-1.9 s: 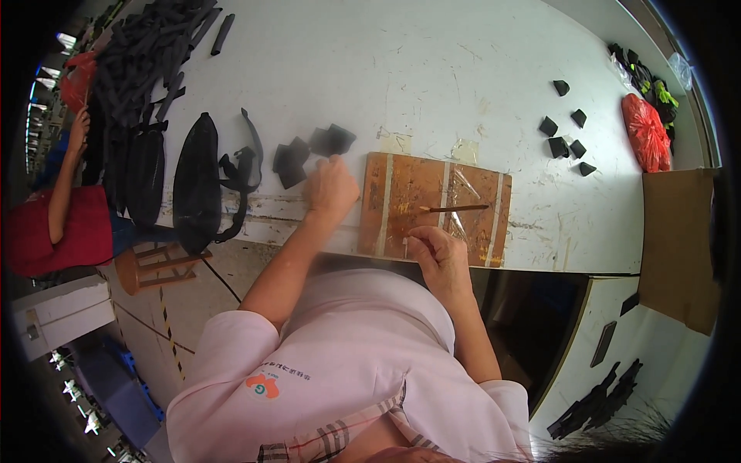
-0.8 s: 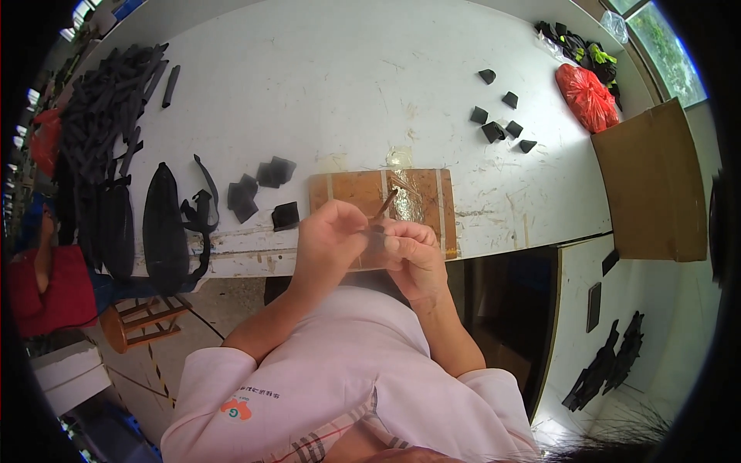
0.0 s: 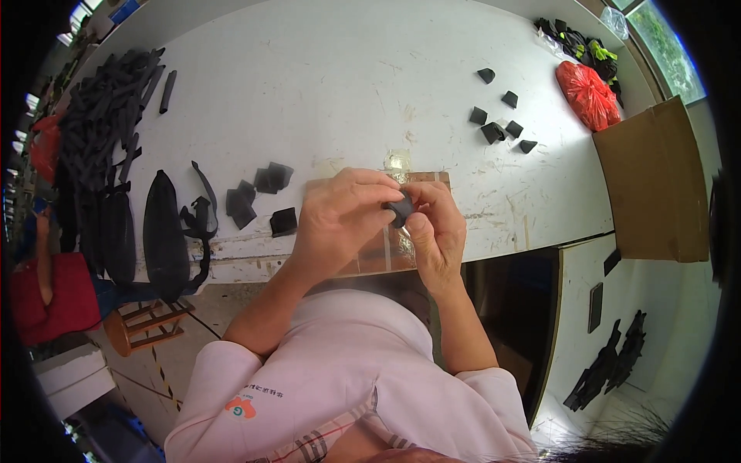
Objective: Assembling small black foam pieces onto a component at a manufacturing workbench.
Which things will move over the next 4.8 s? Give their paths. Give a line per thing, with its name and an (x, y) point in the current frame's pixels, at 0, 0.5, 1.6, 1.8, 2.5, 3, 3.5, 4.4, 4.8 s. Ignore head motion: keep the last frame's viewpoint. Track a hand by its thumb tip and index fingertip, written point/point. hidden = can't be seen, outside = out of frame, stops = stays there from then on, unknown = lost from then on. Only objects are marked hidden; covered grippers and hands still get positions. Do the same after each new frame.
small black foam piece: (398, 210) (362, 206) (497, 81) stops
small black foam piece: (284, 221) (284, 221) (336, 230) (354, 228) (347, 215) (362, 200) (372, 246) (376, 253) (367, 242)
left hand: (380, 203)/(386, 182) (337, 204)/(346, 197) (325, 228)/(329, 226) (336, 235)/(333, 227) (329, 222)/(328, 224) (350, 201)/(347, 184) (360, 261)/(355, 256) (363, 257)/(362, 255) (360, 250)/(361, 247)
right hand: (395, 211)/(401, 194) (388, 215)/(393, 198) (329, 249)/(341, 236) (355, 244)/(361, 242) (356, 245)/(364, 235) (373, 253)/(373, 251) (363, 255)/(364, 255) (379, 247)/(371, 247) (362, 263)/(372, 246)

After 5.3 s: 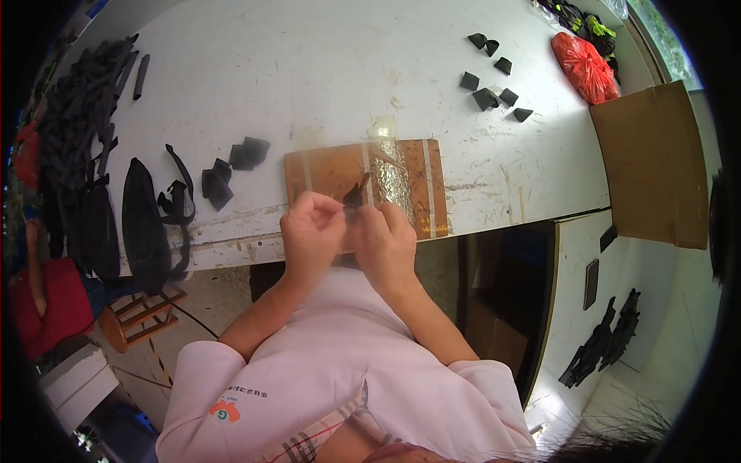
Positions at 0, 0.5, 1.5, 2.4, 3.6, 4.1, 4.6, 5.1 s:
small black foam piece: (353, 204) (363, 217) (361, 183) (353, 181) (351, 186) (377, 176) (387, 185) (494, 63)
small black foam piece: (241, 156) (241, 156) (241, 156) (241, 156) (241, 156) (241, 156) (241, 156) (275, 170)
left hand: (338, 213)/(335, 204) (346, 210)/(346, 196) (343, 175)/(344, 162) (318, 177)/(316, 176) (340, 183)/(341, 178) (357, 177)/(372, 156) (361, 187)/(364, 177) (271, 153)/(262, 142)
right hand: (359, 220)/(363, 211) (379, 206)/(375, 222) (358, 200)/(381, 164) (366, 191)/(366, 164) (371, 198)/(374, 183) (365, 194)/(369, 172) (368, 191)/(373, 181) (490, 79)/(459, 90)

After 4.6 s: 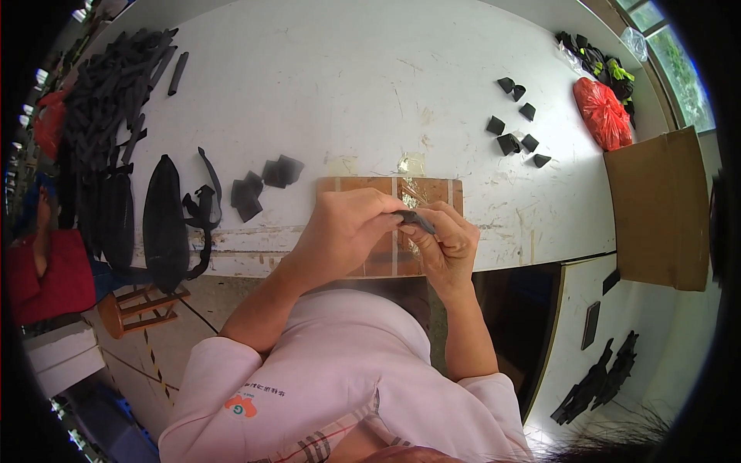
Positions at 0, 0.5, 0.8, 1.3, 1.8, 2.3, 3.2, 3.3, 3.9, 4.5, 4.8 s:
small black foam piece: (415, 220) (524, 114) (448, 115) stops
small black foam piece: (272, 174) (305, 193) (325, 204) (356, 223) (365, 234) (381, 249) (412, 221) (409, 222) (391, 211) (385, 210) (393, 224)
left hand: (397, 223)/(402, 214) (307, 175)/(300, 163) (288, 163)/(282, 156) (337, 214)/(332, 208) (358, 232)/(357, 231) (367, 250)/(369, 237) (410, 224)/(417, 208) (404, 222)/(409, 210) (356, 203)/(367, 197) (351, 209)/(362, 203) (369, 223)/(377, 212)
right hand: (402, 226)/(407, 217) (522, 135)/(492, 141) (417, 232)/(407, 232) (355, 234)/(365, 231) (363, 250)/(373, 238) (391, 244)/(390, 243) (409, 227)/(424, 202) (398, 235)/(420, 205) (408, 230)/(413, 211) (404, 227)/(408, 204) (404, 223)/(409, 206)

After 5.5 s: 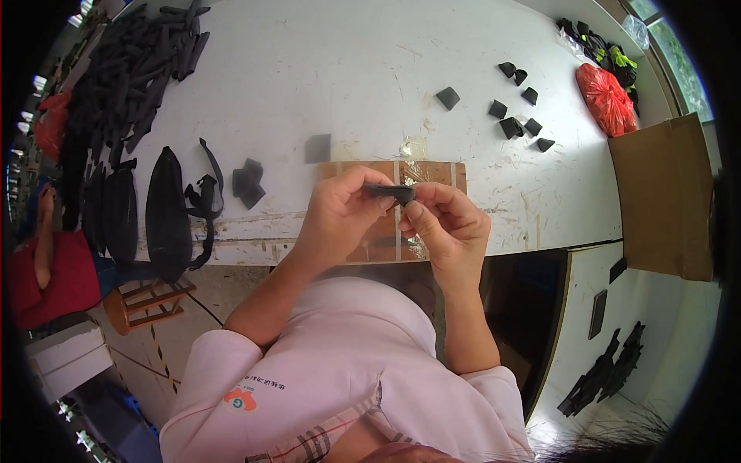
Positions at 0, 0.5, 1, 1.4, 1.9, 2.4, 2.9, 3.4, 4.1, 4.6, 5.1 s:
small black foam piece: (390, 193) (412, 194) (478, 90) stops
small black foam piece: (317, 148) (317, 148) (326, 146) (352, 231) (371, 252) (368, 255) (386, 237) (381, 228) (403, 199) (389, 187) (400, 197)
left hand: (393, 199)/(392, 191) (367, 184)/(362, 180) (319, 151)/(313, 150) (334, 217)/(351, 209) (361, 246)/(361, 247) (362, 255)/(364, 253) (383, 244)/(378, 239) (373, 226)/(371, 216) (387, 189)/(392, 172) (354, 175)/(367, 173) (392, 207)/(396, 193)
right hand: (411, 207)/(415, 195) (423, 199)/(427, 183) (367, 242)/(370, 238) (377, 228)/(373, 227) (384, 248)/(383, 240) (382, 253)/(379, 247) (381, 242)/(391, 230) (392, 227)/(392, 226) (412, 180)/(409, 201) (396, 208)/(412, 189) (404, 205)/(414, 201)

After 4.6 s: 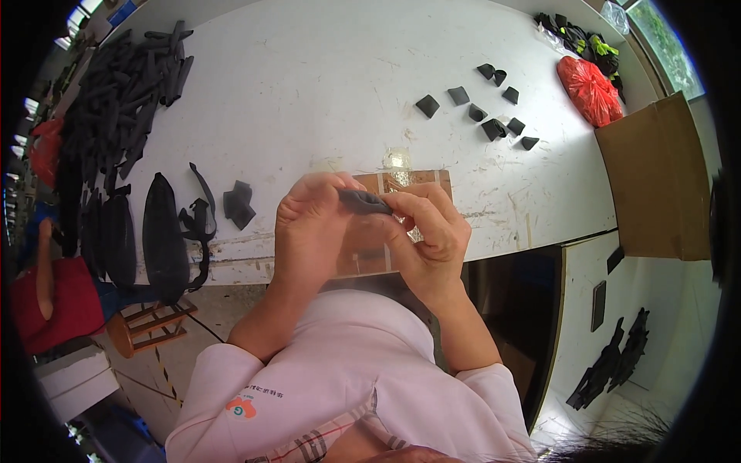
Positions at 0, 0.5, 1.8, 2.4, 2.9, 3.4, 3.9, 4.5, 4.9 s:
small black foam piece: (366, 201) (389, 208) (453, 110) stops
small black foam piece: (234, 204) (234, 204) hidden (353, 242) (361, 254) (360, 247) (375, 239) (383, 209) (367, 201)
small black foam piece: (242, 191) (242, 191) (246, 191) (260, 170) stops
small black foam piece: (243, 216) (243, 216) (252, 212) (276, 196) stops
left hand: (329, 193)/(343, 190) (372, 220)/(376, 206) (238, 197)/(227, 195) (336, 237)/(337, 231) (350, 249)/(350, 245) (355, 242)/(354, 238) (363, 235)/(362, 221) (374, 203)/(369, 164) (332, 187)/(344, 186)
right hand: (375, 222)/(388, 202) (384, 218)/(393, 213) (452, 184)/(439, 186) (364, 224)/(354, 233) (367, 236)/(361, 244) (363, 248)/(369, 239) (389, 232)/(386, 244) (395, 192)/(393, 207) (378, 223)/(392, 204)

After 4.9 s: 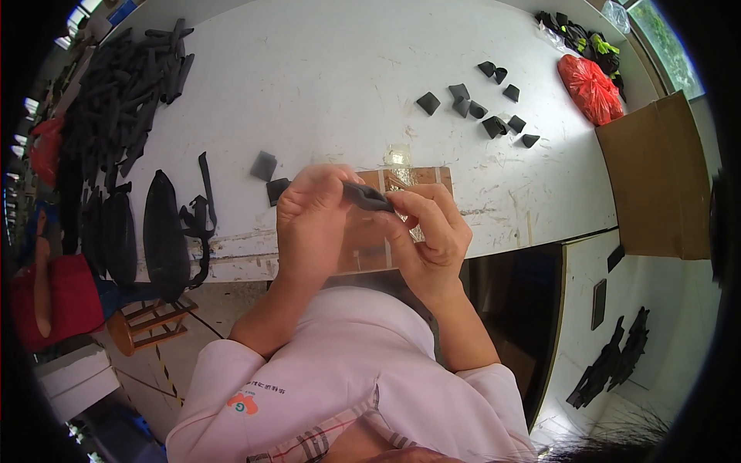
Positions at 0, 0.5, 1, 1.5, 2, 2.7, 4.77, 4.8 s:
small black foam piece: (368, 197) (381, 200) (470, 118) stops
small black foam piece: (264, 166) (264, 166) (266, 167) (343, 225) (354, 236) (381, 241) (371, 210) (373, 211)
left hand: (333, 182)/(345, 182) (369, 203)/(372, 201) (258, 170)/(252, 164) (323, 210)/(322, 202) (340, 228)/(340, 222) (380, 250)/(376, 243) (349, 212)/(353, 198) (351, 212)/(356, 197)
right hand: (379, 219)/(394, 200) (388, 209)/(394, 207) (376, 236)/(370, 244) (365, 224)/(356, 228) (384, 244)/(385, 241) (381, 245)/(385, 241) (386, 182)/(388, 203) (387, 182)/(388, 203)

